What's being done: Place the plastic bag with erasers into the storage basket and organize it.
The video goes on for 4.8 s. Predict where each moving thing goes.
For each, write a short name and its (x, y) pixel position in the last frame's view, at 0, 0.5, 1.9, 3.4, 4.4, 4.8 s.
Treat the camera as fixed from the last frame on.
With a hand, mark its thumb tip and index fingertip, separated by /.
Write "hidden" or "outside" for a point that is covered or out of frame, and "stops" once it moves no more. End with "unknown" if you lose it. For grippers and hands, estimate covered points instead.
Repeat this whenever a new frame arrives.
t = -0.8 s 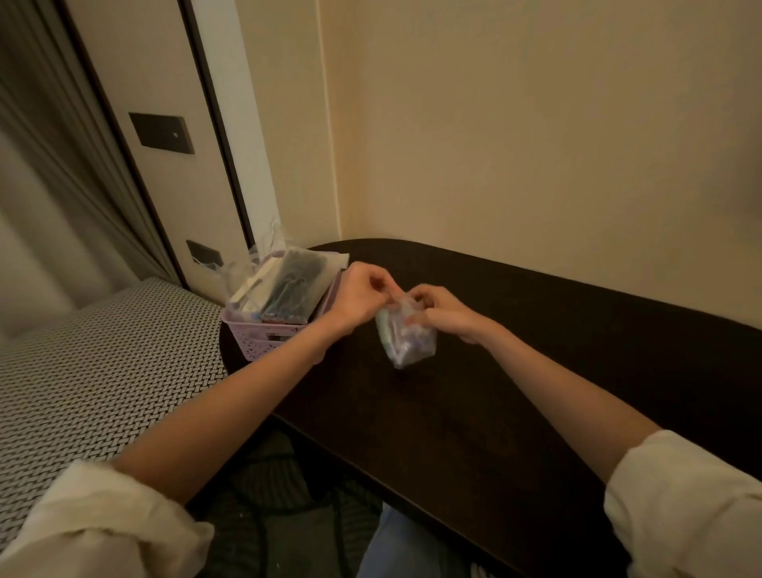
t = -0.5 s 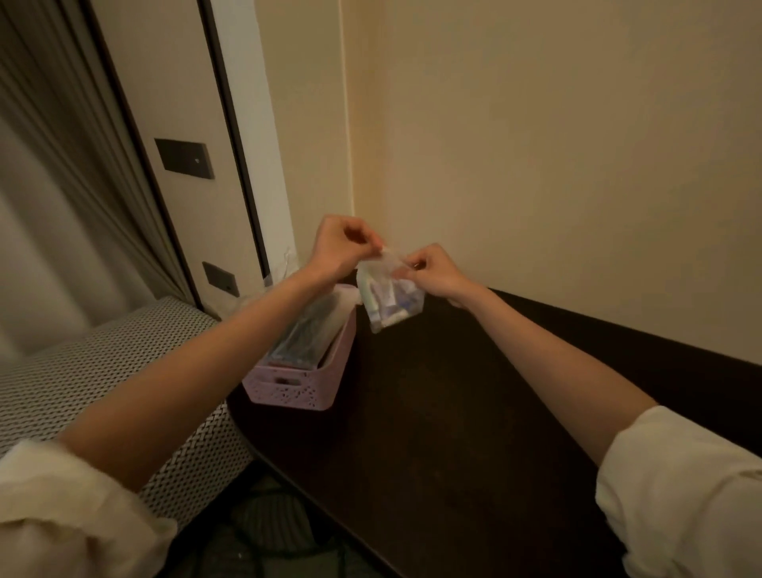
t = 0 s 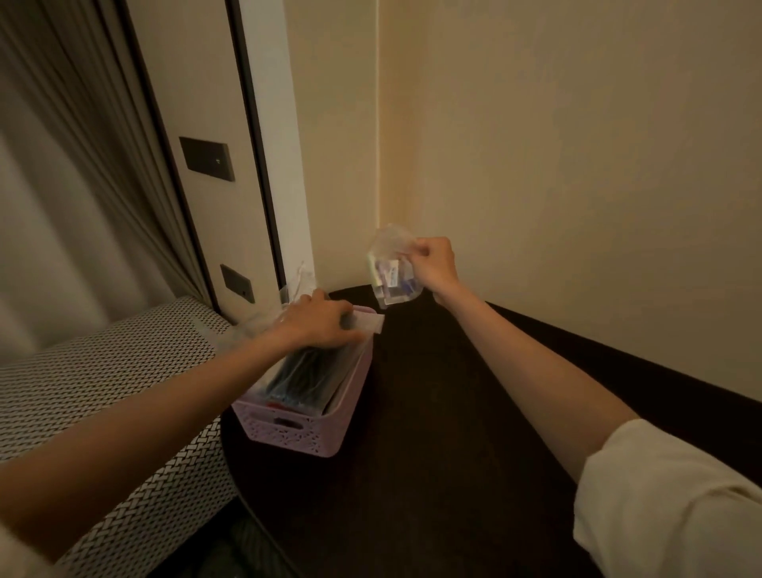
small clear plastic bag of erasers: (394, 269) (356, 280) (352, 310) (365, 315) (498, 291) (497, 286)
lilac storage basket with bagged supplies: (307, 393) (307, 393) (307, 393) (313, 387) (440, 312) (445, 303)
left hand: (364, 333)/(354, 308) (357, 342)/(338, 312) (355, 339)/(336, 303) (247, 365)/(260, 361) (375, 301)/(389, 305) (395, 285)/(410, 282)
right hand: (406, 251)/(399, 256) (362, 263)/(360, 268) (361, 295)/(356, 298) (353, 368)/(347, 362) (433, 311)/(434, 301) (450, 326)/(483, 323)

